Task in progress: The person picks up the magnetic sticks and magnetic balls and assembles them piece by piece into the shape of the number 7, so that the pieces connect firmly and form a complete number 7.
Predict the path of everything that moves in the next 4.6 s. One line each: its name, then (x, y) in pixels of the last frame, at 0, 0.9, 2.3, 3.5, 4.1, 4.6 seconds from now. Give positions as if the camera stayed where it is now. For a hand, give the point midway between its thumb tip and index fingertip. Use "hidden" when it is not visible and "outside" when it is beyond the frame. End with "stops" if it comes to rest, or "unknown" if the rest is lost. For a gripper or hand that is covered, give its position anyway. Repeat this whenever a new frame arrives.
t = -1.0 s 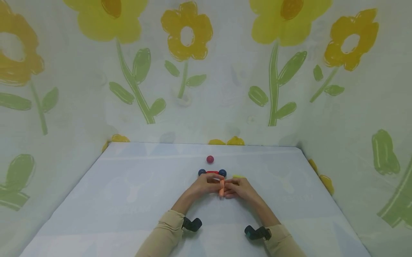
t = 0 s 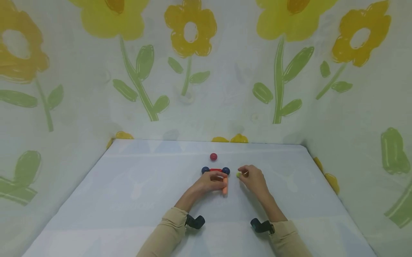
yellow-green magnetic stick: (242, 175) (242, 176) (242, 177) (237, 185) (234, 191) (231, 197)
right hand: (239, 173) (241, 176) (241, 178) (235, 185) (233, 190) (230, 195)

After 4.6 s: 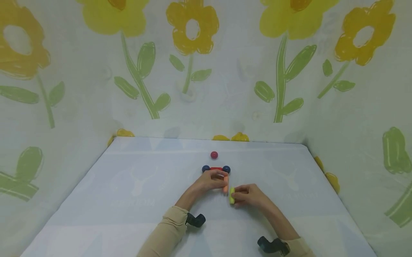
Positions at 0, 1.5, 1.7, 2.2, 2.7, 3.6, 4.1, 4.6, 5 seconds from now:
right hand: (231, 194) (229, 197) (229, 197) (229, 201) (226, 201) (224, 200) (223, 199) (226, 197) (231, 191)

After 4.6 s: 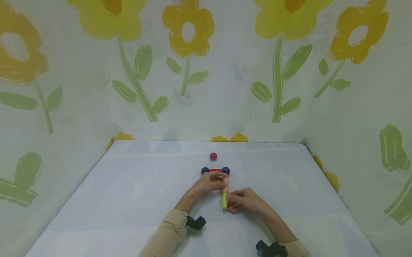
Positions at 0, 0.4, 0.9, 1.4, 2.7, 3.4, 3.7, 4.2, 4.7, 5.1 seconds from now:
right hand: (225, 198) (230, 192) (232, 184) (232, 175) (221, 162) (216, 158) stops

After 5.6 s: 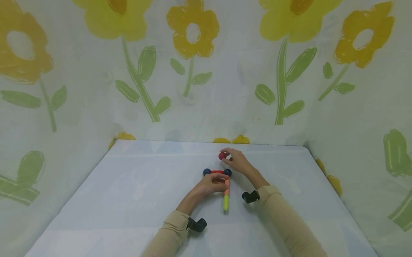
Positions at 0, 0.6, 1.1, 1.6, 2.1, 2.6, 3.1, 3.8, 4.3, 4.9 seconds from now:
red magnetic ball: (222, 156) (227, 159) (230, 163) (232, 168) (235, 173) (234, 180) (234, 189) (233, 196) (232, 201) (230, 208)
right hand: (220, 157) (225, 159) (229, 164) (231, 169) (233, 175) (233, 183) (232, 190) (231, 199) (230, 203) (229, 211)

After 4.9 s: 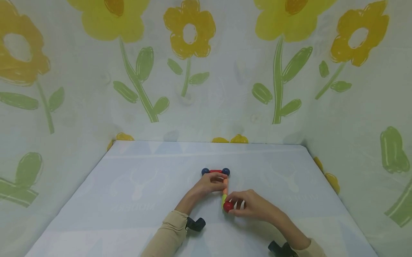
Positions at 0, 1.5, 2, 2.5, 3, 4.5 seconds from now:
red magnetic ball: (228, 206) (225, 214) stops
left hand: (226, 183) (226, 183) (226, 183) (226, 183) (226, 183) (211, 184)
right hand: (226, 209) (223, 218) stops

